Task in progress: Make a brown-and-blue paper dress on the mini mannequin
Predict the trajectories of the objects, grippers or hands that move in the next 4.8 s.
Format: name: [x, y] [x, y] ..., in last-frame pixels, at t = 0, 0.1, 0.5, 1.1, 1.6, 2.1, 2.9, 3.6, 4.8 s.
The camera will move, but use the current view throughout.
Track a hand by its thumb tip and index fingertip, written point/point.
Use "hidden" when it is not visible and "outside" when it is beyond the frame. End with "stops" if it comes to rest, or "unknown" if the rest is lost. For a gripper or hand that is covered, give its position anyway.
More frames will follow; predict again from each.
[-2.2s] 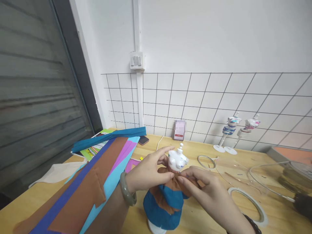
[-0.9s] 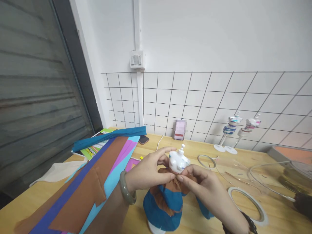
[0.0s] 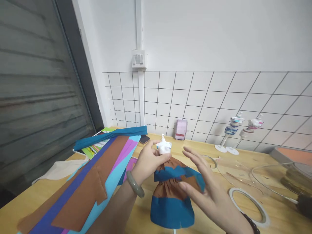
mini mannequin in brown-and-blue paper dress: [169, 181] [169, 181] [171, 188] [171, 184] [172, 184] [170, 180] [172, 189] [172, 191] [166, 191]
left hand: [171, 154]/[162, 143] [172, 154]/[163, 144] [175, 164]/[168, 152] [172, 158]/[164, 145] [176, 159]/[167, 145] [172, 158]/[165, 138] [179, 177]/[177, 146] [173, 179]/[178, 148] [170, 179]/[176, 148]
right hand: [181, 178]/[183, 152] [180, 180]/[176, 159] [176, 184]/[168, 175] [183, 179]/[176, 170] [186, 182]/[178, 177] [188, 203]/[189, 174] [177, 176]/[179, 182] [189, 173]/[187, 190] [179, 188]/[169, 189]

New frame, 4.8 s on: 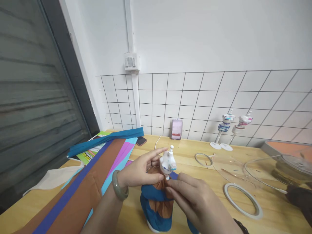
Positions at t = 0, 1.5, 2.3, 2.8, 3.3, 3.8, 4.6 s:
mini mannequin in brown-and-blue paper dress: [161, 191] [163, 190] [161, 185] [160, 181] [161, 182] [164, 188] [161, 188]
left hand: [164, 180]/[169, 148] [171, 179]/[170, 147] [166, 166]/[162, 144] [164, 158]/[163, 148] [163, 162]/[156, 140] [169, 174]/[164, 142] [165, 180]/[173, 156]
right hand: [173, 188]/[164, 190] [172, 177]/[174, 186] [177, 176]/[174, 167] [176, 178]/[167, 172] [188, 179]/[181, 181] [173, 177]/[174, 180] [169, 184]/[171, 188]

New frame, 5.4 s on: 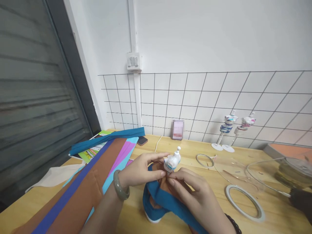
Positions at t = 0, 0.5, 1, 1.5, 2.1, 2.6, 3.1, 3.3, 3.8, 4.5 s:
mini mannequin in brown-and-blue paper dress: [162, 187] [164, 188] [165, 188] [164, 186] [162, 185] [162, 185] [163, 185] [163, 184] [161, 182] [159, 179]
left hand: [165, 175]/[172, 154] [166, 176]/[172, 154] [174, 173]/[175, 155] [171, 176]/[175, 154] [164, 173]/[173, 154] [165, 174]/[173, 154] [173, 177]/[177, 154] [174, 174]/[177, 156] [167, 167]/[171, 149] [158, 166]/[166, 149]
right hand: [172, 180]/[167, 184] [172, 174]/[173, 183] [173, 175]/[173, 181] [173, 174]/[171, 177] [172, 179]/[167, 182] [171, 175]/[169, 177] [173, 175]/[171, 176] [173, 174]/[171, 176] [172, 175]/[169, 177] [162, 193]/[155, 186]

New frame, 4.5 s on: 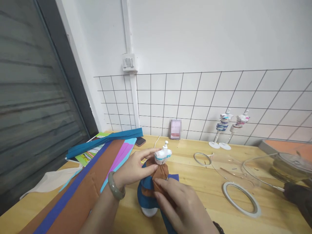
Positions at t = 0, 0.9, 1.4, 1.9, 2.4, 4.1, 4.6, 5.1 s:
mini mannequin in brown-and-blue paper dress: [156, 179] [157, 179] [155, 176] [158, 179] [160, 182] [161, 183] [164, 189] [164, 195]
yellow-and-black thread snips: hidden hidden hidden hidden hidden outside outside [192, 226]
left hand: [156, 166]/[163, 149] [161, 164]/[165, 150] [160, 158]/[163, 145] unknown
right hand: [160, 193]/[152, 186] [178, 171]/[177, 179] [183, 163]/[181, 163] [179, 173]/[175, 165] [194, 194]/[191, 191] unknown

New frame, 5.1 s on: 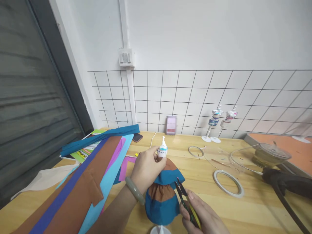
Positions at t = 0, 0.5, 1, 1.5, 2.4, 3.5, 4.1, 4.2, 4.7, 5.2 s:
mini mannequin in brown-and-blue paper dress: [163, 183] [164, 183] [165, 183] [166, 182] [169, 184] [171, 185] [172, 184] [172, 184] [169, 181] [165, 192]
yellow-and-black thread snips: [188, 206] [186, 197] [185, 196] [186, 195] [187, 194] [188, 192] [188, 192] [188, 192] [189, 197] [204, 192]
left hand: [165, 158]/[166, 155] [164, 156]/[165, 155] [165, 156]/[166, 154] [167, 157]/[168, 158] [171, 158]/[172, 154] [173, 159]/[176, 157] [175, 159]/[176, 157] [176, 159]/[177, 157] [172, 156]/[171, 146] [173, 172]/[177, 155]
right hand: [186, 190]/[183, 208] [183, 183]/[181, 208] [182, 183]/[177, 198] [184, 183]/[183, 204] [185, 179]/[185, 205] [186, 177]/[185, 203] [186, 177]/[186, 202] [186, 177]/[186, 202] [191, 185]/[178, 200] [189, 194]/[193, 193]

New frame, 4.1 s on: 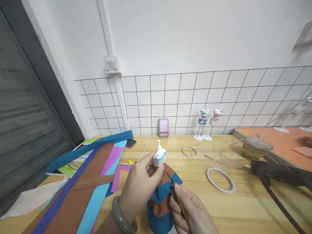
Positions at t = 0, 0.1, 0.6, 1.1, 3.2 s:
mini mannequin in brown-and-blue paper dress: [161, 190] [161, 190] [159, 187] [154, 200] [162, 196]
yellow-and-black thread snips: [177, 196] [177, 196] [178, 202] [193, 195] [209, 199]
left hand: [162, 164]/[165, 161] [163, 163]/[165, 161] [160, 161]/[160, 150] [161, 177]/[166, 158] [170, 185]/[178, 174]
right hand: [174, 181]/[176, 208] [174, 182]/[176, 208] [179, 189]/[168, 206] [179, 198]/[184, 196] [191, 203]/[193, 204]

